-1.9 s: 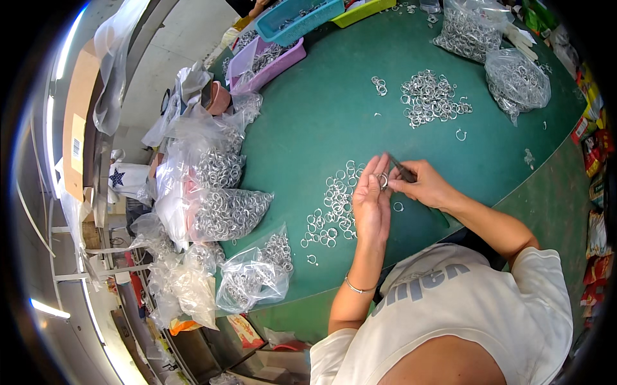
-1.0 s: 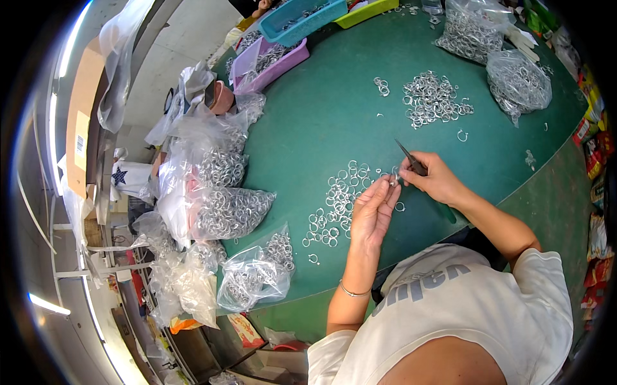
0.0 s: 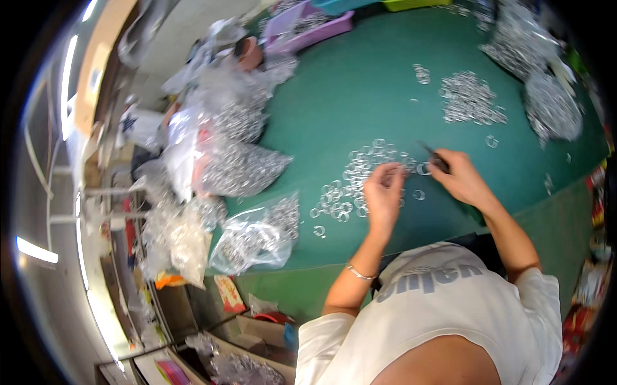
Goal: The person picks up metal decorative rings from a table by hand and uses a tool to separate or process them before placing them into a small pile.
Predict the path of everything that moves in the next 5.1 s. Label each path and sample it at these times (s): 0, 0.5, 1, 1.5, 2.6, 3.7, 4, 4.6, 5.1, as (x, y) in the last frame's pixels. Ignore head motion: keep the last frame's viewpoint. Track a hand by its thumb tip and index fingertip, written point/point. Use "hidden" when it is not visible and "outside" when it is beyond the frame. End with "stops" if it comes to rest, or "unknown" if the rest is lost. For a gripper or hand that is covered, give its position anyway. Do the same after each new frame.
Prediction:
needle-nose pliers: (440, 163) (480, 120) (486, 115) (473, 135) (478, 130) (472, 150) (469, 153) (468, 149) (449, 166)
linked silver rings: (423, 168) (429, 184) (429, 184) hidden hidden hidden hidden hidden hidden
small tangle of silver rings: (421, 74) (421, 74) (427, 78) (451, 136) (455, 132) (443, 143) (441, 146) (434, 136) (434, 136)
left hand: (399, 171)/(399, 166) (414, 129)/(408, 109) (431, 82)/(421, 70) (451, 136)/(448, 121) (446, 140)/(445, 128) (442, 148)/(440, 128) (442, 152)/(440, 135) (432, 156)/(430, 148) (433, 161)/(431, 154)
right hand: (428, 168)/(434, 166) (475, 123)/(480, 119) (477, 114)/(481, 106) (459, 137)/(456, 130) (462, 129)/(458, 131) (452, 153)/(452, 149) (451, 153)/(451, 149) (450, 149)/(449, 151) (441, 168)/(452, 163)

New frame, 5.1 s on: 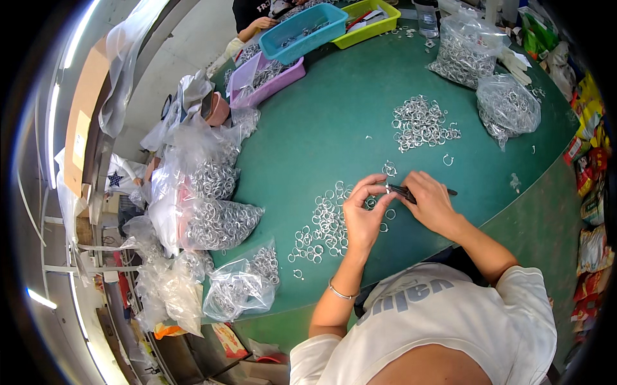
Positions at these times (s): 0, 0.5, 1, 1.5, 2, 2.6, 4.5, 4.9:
needle-nose pliers: (408, 194) (409, 201) (408, 200) (413, 187) (414, 193) (414, 175) (400, 156) (412, 158)
interlocked silver ring pair: (388, 189) (397, 200) (396, 198) (399, 197) (397, 197) (400, 182) hidden hidden
left hand: (390, 194)/(386, 188) (400, 207)/(395, 192) (399, 204)/(396, 193) (391, 192)/(396, 189) (384, 200)/(385, 201) (374, 189)/(374, 195) (386, 172)/(379, 161) (387, 172)/(385, 165)
right hand: (400, 198)/(410, 191) (409, 204)/(414, 195) (411, 204)/(416, 197) (402, 190)/(397, 196) (400, 191)/(400, 189) (403, 182)/(400, 180) (394, 171)/(398, 161) (395, 171)/(394, 161)

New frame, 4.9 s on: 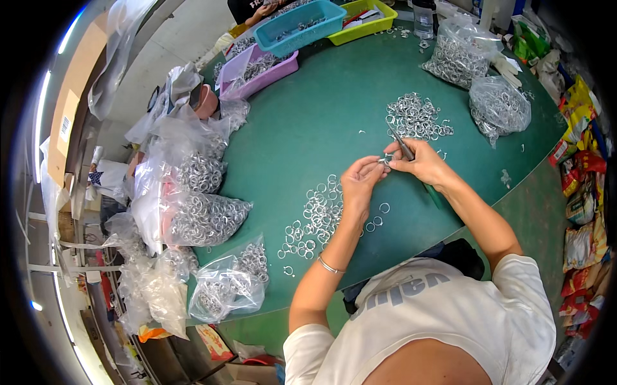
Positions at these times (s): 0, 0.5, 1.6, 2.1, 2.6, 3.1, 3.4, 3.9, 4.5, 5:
needle-nose pliers: (407, 152) (403, 167) (400, 180) (408, 180) (416, 191) (397, 176) (399, 181) (398, 184) (400, 190) (399, 206)
small tangle of silver rings: (385, 163) (380, 177) (381, 181) (385, 187) (396, 201) (382, 192) (376, 193) (377, 194) (373, 196) (377, 203)
left hand: (382, 165)/(380, 158) (375, 173)/(371, 159) (375, 188)/(376, 181) (373, 192)/(375, 184) (368, 198)/(370, 195) (373, 193)/(373, 186) (367, 189)/(369, 181) (370, 199)/(370, 182) (365, 202)/(366, 198) (369, 203)/(372, 204)
right hand: (390, 164)/(388, 154) (386, 170)/(386, 169) (385, 183)/(389, 184) (387, 188)/(389, 187) (394, 194)/(395, 193) (379, 185)/(382, 187) (383, 191)/(383, 194) (385, 189)/(384, 195) (380, 196)/(376, 197) (383, 202)/(383, 198)

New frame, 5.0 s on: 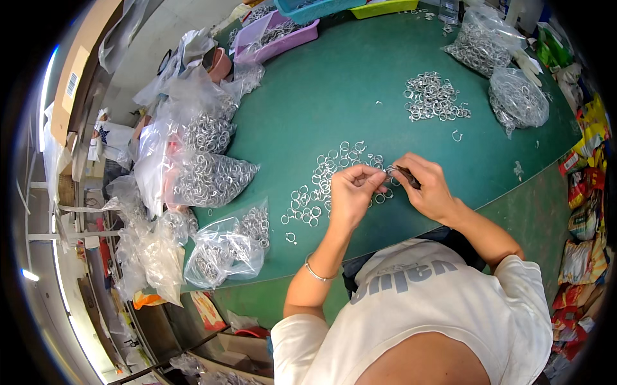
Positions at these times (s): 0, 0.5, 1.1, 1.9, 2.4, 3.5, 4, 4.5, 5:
needle-nose pliers: (412, 179) (402, 189) (416, 180) (416, 176) (414, 182) (406, 210) (406, 213) (429, 131) (470, 155)
small tangle of silver rings: (389, 173) (390, 182) (396, 178) (395, 178) (395, 188) (393, 214) (395, 220) hidden hidden
left hand: (381, 173)/(383, 175) (382, 179)/(385, 179) (389, 179)/(391, 181) (388, 175)/(391, 178) (389, 186)/(390, 190) (387, 209)/(388, 210) (389, 216)/(391, 217) (347, 179)/(345, 170) (412, 134)/(405, 103)
right hand: (396, 173)/(396, 169) (402, 187)/(394, 175) (399, 179)/(402, 173) (401, 179)/(404, 175) (398, 186)/(402, 183) (397, 212)/(408, 206) (402, 217)/(407, 209) (416, 135)/(418, 129) (459, 152)/(472, 158)

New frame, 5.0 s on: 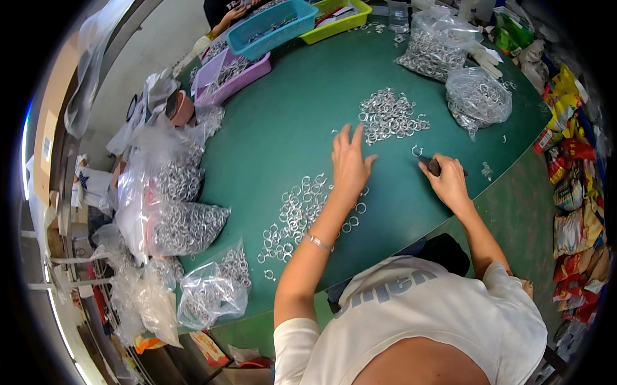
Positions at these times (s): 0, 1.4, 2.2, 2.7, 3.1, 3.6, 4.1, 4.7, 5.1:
needle-nose pliers: (433, 167) (417, 116) (429, 164) (408, 163) (406, 165) (401, 180) (394, 184) (387, 188) (403, 188)
bunch of linked silver rings: hidden (396, 119) (378, 161) (379, 169) (387, 175) (369, 170) (383, 188) (378, 191) (373, 183)
left hand: (371, 157)/(360, 128) (395, 130)/(391, 113) (381, 163)/(380, 148) (384, 171)/(383, 157) (379, 181)/(378, 174) (358, 168)/(365, 161) (374, 182)/(382, 177) (384, 197)/(382, 184) (375, 188)/(375, 178)
right hand: (421, 166)/(436, 169) (400, 120)/(402, 123) (426, 172)/(433, 164) (391, 168)/(394, 161) (391, 174)/(392, 171) (393, 187)/(399, 177) (399, 189)/(397, 177) (392, 190)/(394, 185) (397, 191)/(398, 189)

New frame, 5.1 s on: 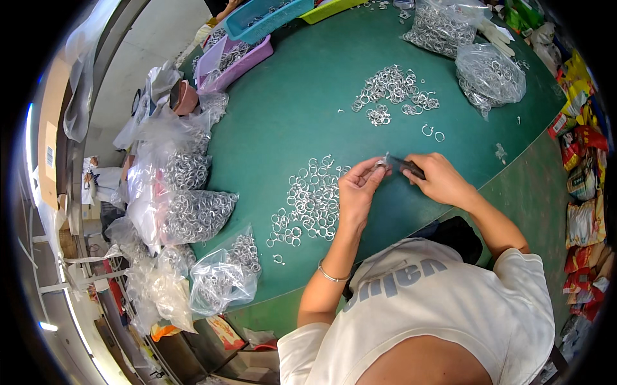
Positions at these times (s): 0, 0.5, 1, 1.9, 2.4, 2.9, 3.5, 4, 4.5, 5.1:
needle-nose pliers: (414, 169) (413, 156) (411, 155) (397, 174) (396, 163) (398, 103) (403, 109) (402, 117) (400, 132) (389, 157)
small linked silver rings: hidden hidden hidden hidden hidden hidden (365, 126) (370, 139) (364, 138) (381, 154)
left hand: (384, 170)/(384, 159) (386, 171)/(384, 163) (384, 173)/(387, 163) (371, 160)/(375, 162) (349, 165)/(348, 167) (363, 136)/(355, 120) (359, 120)/(367, 120) (360, 136)/(367, 129) (366, 143)/(364, 137) (379, 160)/(370, 145)
right hand: (408, 173)/(409, 170) (394, 166)/(395, 160) (393, 163)/(391, 160) (396, 177)/(395, 169) (392, 165)/(397, 161) (386, 116)/(391, 109) (390, 116)/(391, 111) (385, 128)/(387, 127) (389, 138)/(395, 133) (390, 164)/(390, 151)

